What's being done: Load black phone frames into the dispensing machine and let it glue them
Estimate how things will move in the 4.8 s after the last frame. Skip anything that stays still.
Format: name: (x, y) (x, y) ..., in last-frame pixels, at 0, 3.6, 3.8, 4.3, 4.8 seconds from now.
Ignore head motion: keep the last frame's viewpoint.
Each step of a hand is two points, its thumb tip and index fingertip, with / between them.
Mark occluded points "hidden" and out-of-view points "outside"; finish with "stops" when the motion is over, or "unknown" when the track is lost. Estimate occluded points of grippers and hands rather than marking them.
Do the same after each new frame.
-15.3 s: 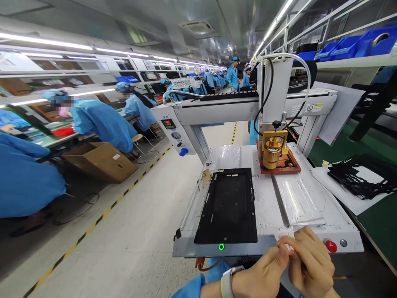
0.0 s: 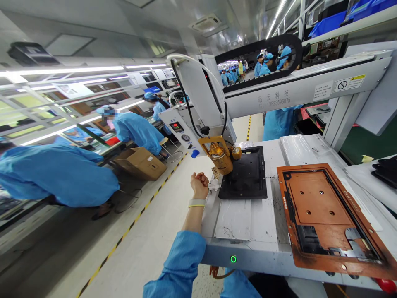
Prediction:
left hand: (196, 173)/(201, 175) (197, 172)/(202, 175) (199, 170)/(201, 175) (246, 177)/(245, 180) (277, 210)/(269, 201)

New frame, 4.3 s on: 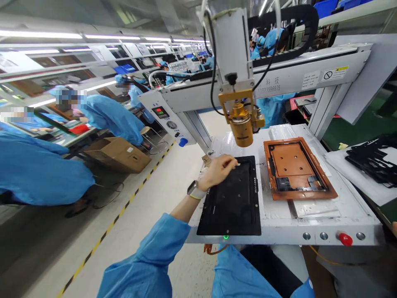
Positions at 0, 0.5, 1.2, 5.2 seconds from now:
left hand: (237, 162)/(236, 165) (265, 191)/(258, 185) (269, 188)/(258, 184) unknown

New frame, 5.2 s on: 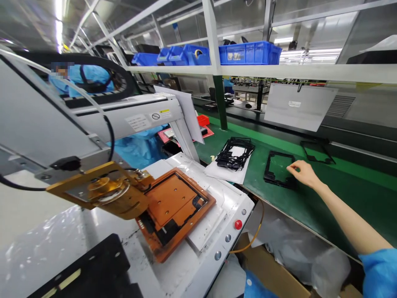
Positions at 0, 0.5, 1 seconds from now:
right hand: (288, 169)/(290, 169) (275, 181)/(278, 181) unknown

